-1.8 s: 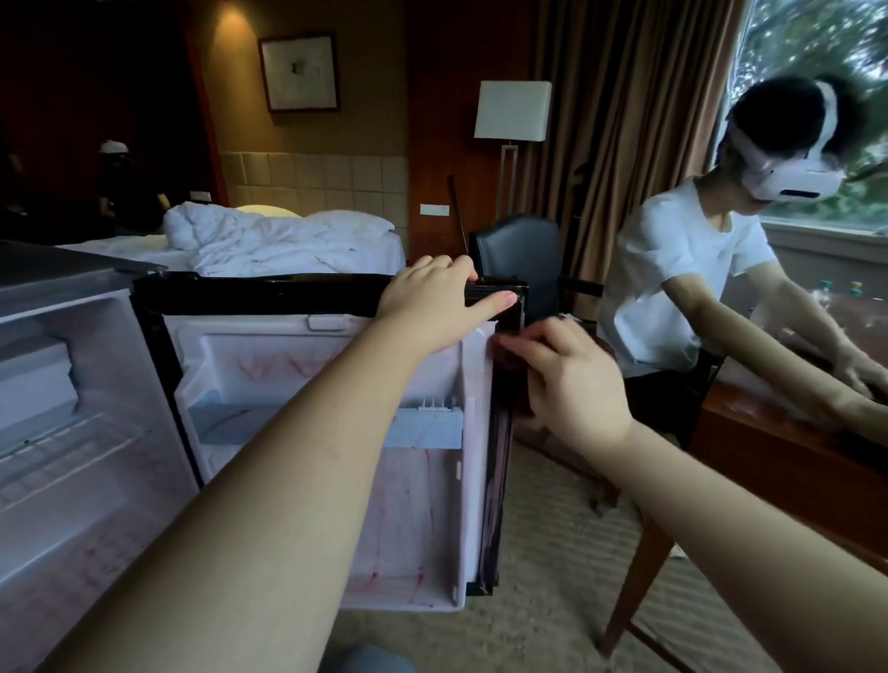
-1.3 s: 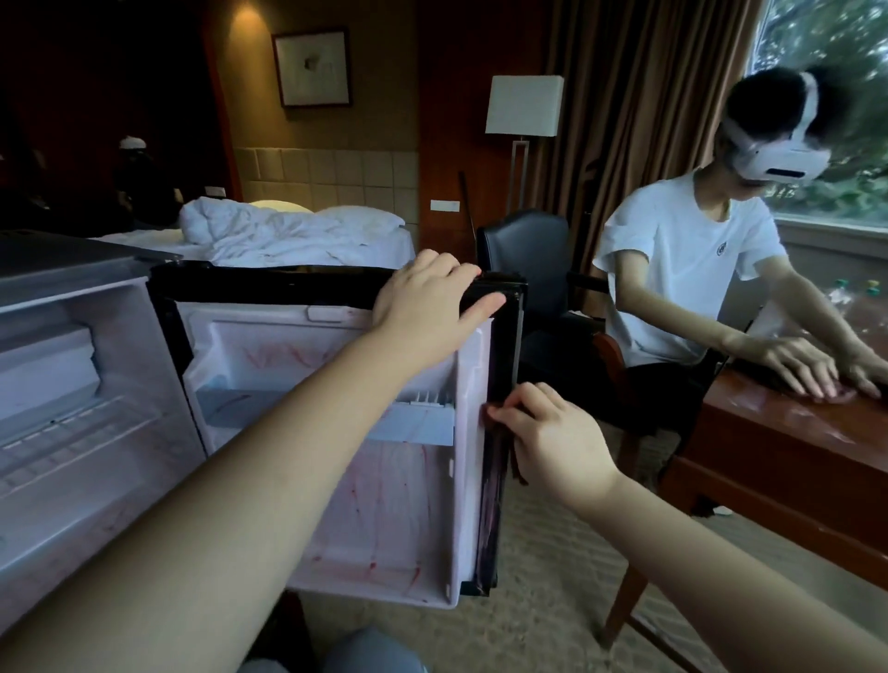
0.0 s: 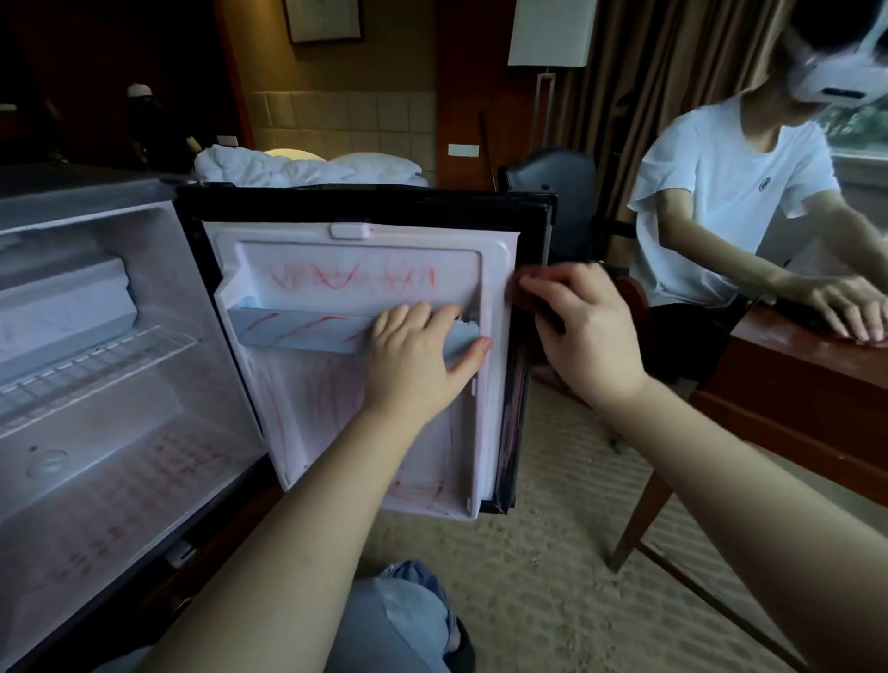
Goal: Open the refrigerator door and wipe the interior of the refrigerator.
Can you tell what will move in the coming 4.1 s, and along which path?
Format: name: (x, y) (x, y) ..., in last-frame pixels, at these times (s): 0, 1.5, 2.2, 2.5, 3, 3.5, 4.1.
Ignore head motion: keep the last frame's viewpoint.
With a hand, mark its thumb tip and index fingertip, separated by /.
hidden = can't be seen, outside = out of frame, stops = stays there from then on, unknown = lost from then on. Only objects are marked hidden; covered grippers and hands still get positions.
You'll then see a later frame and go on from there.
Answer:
brown cleaning cloth: (530, 308) (521, 308) (524, 320) (510, 428) (513, 387) (519, 361) (511, 425)
left hand: (480, 335)/(448, 320) (483, 343)/(440, 332) stops
right hand: (544, 295)/(533, 272) (525, 295)/(518, 280) (531, 327)/(521, 314) (520, 429)/(504, 421) (519, 394)/(508, 383) (534, 359)/(519, 350) (520, 421)/(512, 411)

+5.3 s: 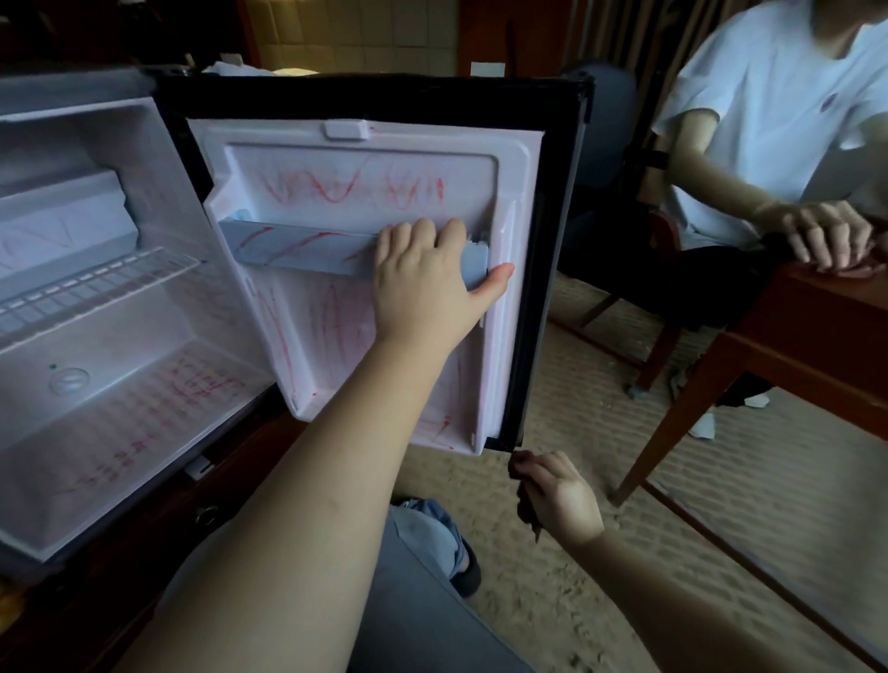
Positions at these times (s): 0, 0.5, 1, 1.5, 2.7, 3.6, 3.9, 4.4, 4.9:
mini refrigerator door: (377, 275) (378, 274) (378, 271) (376, 276) (390, 298) (406, 245) (406, 245) (406, 245) (385, 244)
brown cleaning cloth: (526, 497) (497, 490) (494, 492) (500, 494) (542, 297) (492, 334) (438, 331) (248, 228) (250, 188)
left hand: (497, 261)/(446, 255) (497, 263)/(446, 253) (497, 265)/(445, 254) (495, 262)/(444, 252) (502, 258)/(450, 254) (296, 355)/(276, 327) (303, 326)/(283, 288) (207, 177)/(212, 153) (156, 96)/(170, 50)
right hand: (528, 485)/(519, 469) (498, 474)/(493, 455) (499, 475)/(496, 460) (504, 474)/(500, 459) (546, 270)/(542, 252) (488, 302)/(480, 290) (433, 292)/(423, 282) (254, 172)/(241, 155) (259, 203)/(246, 184)

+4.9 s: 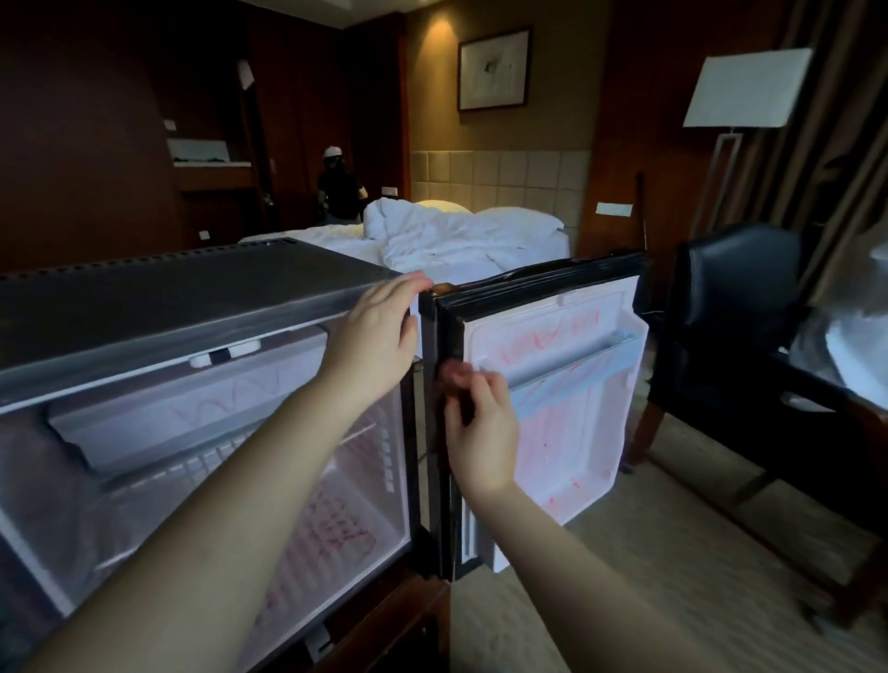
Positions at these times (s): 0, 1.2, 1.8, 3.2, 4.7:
mini refrigerator door: (538, 409) (519, 402) (516, 408) (505, 389) (493, 374)
brown cleaning cloth: (455, 386) (469, 375) (493, 324) (452, 463) (441, 571)
left hand: (406, 314)/(425, 277) (412, 303)/(452, 279) (396, 304)/(431, 254) (402, 399)/(406, 372) (412, 531)/(420, 511)
right hand: (460, 401)/(452, 382) (491, 351)/(472, 333) (512, 284)/(500, 259) (451, 435)/(438, 421) (443, 573)/(433, 558)

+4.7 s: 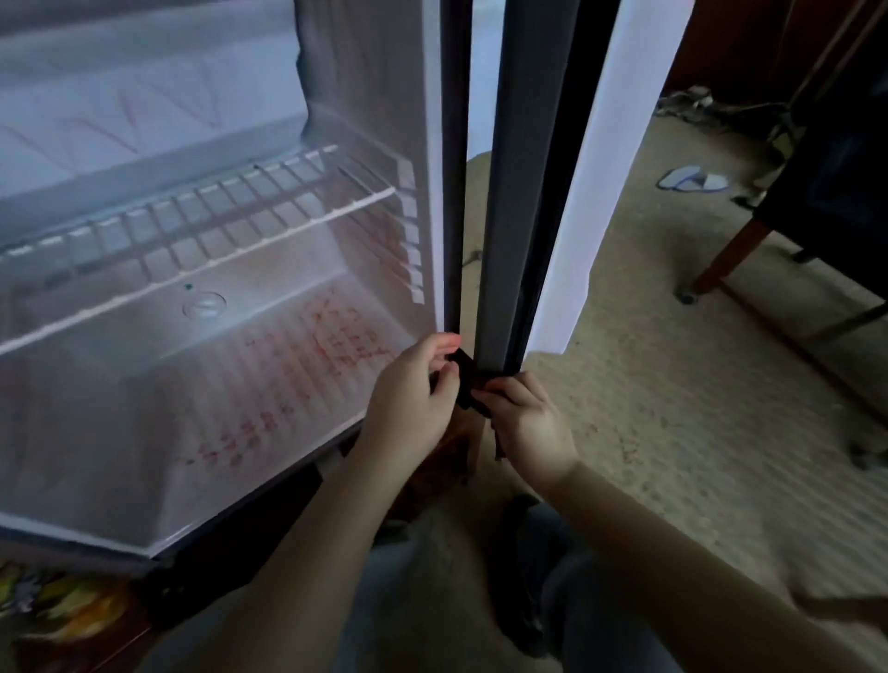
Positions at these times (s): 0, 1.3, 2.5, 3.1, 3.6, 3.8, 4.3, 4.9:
mini refrigerator door: (569, 153) (564, 148) (532, 200) (524, 192) (516, 187) (521, 184) (643, 170) (772, 161)
brown cleaning cloth: (486, 405) (519, 361) (504, 426) (503, 436) (540, 370) (541, 382) (568, 441) (550, 367)
left hand: (453, 360)/(465, 333) (461, 351)/(462, 323) (473, 377)/(472, 349) (513, 352)/(466, 309) (510, 344)/(461, 309) (503, 354)/(461, 316) (525, 375)/(475, 317) (478, 342)/(471, 331)
right hand: (490, 409)/(475, 389) (548, 321)/(540, 304) (516, 391)/(506, 371) (514, 397)/(505, 373) (538, 337)/(544, 275) (534, 343)/(545, 287) (580, 405)/(597, 340) (595, 325)/(583, 321)

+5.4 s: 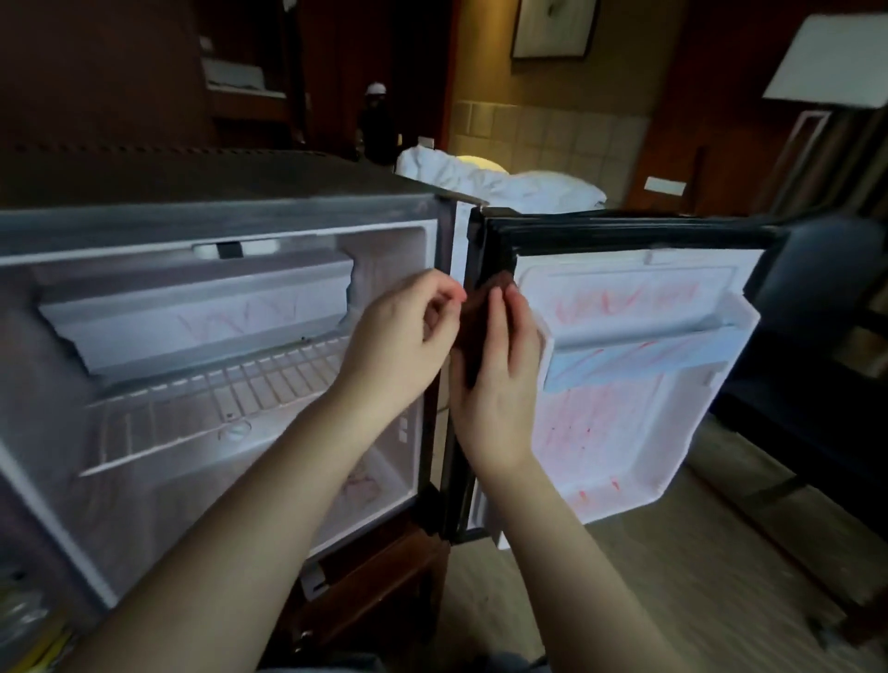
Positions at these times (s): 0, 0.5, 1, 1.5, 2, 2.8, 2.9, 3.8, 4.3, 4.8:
mini refrigerator door: (610, 377) (617, 370) (626, 369) (624, 370) (627, 367) (614, 368) (614, 368) (612, 367) (615, 365) (620, 375)
brown cleaning cloth: (475, 319) (466, 402) (454, 416) (463, 402) (481, 356) (480, 493) (487, 445) (451, 551) (493, 333) (509, 418)
left hand: (450, 303)/(461, 298) (494, 234)/(521, 222) (484, 234)/(521, 222) (514, 256)/(520, 227) (516, 260)/(518, 228) (519, 256)/(517, 227) (521, 256)/(518, 226) (520, 255)/(517, 227) (516, 251)/(517, 223) (511, 268)/(520, 227)
right hand: (470, 336)/(499, 294) (476, 423)/(487, 379) (471, 425)/(465, 380) (475, 417)/(475, 386) (498, 366)/(499, 337) (471, 515)/(480, 492) (491, 463)/(492, 447) (449, 566)/(453, 544) (475, 342)/(483, 328) (506, 441)/(505, 430)

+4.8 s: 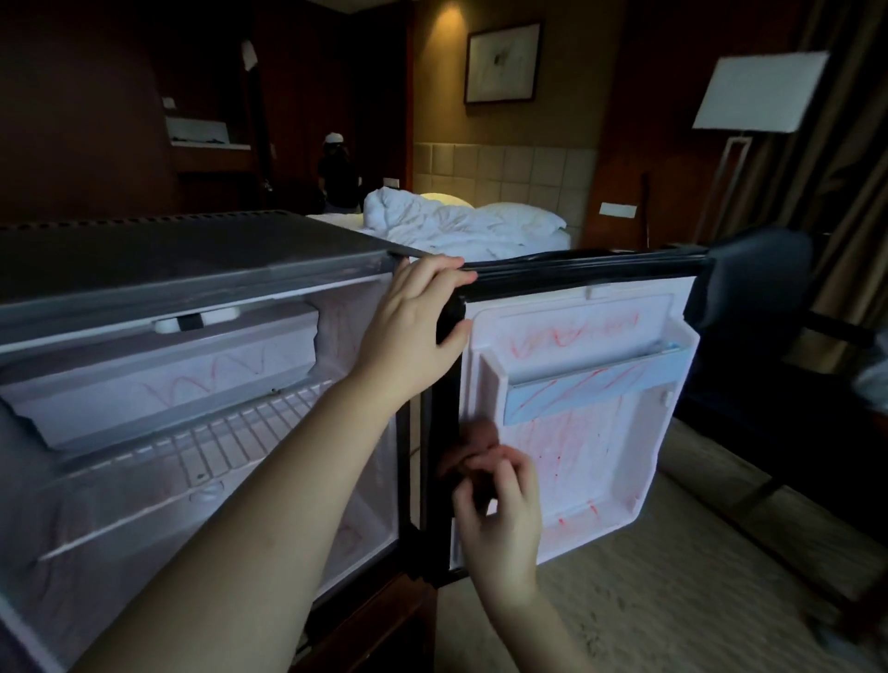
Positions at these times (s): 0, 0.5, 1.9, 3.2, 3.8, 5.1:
mini refrigerator door: (569, 405) (578, 422) (588, 447) (595, 434) stops
brown cleaning cloth: (473, 455) (460, 330) (740, 374) (295, 569) (344, 361) (359, 279)
left hand: (461, 314)/(466, 276) (402, 370)/(426, 306) (510, 275)/(507, 260) (235, 481)/(253, 457) (262, 300)/(275, 297) outside
right hand: (472, 477)/(470, 467) (460, 368)/(454, 328) (773, 368)/(777, 339) (344, 519)/(304, 446) (356, 338)/(373, 328) (364, 290)/(374, 267)

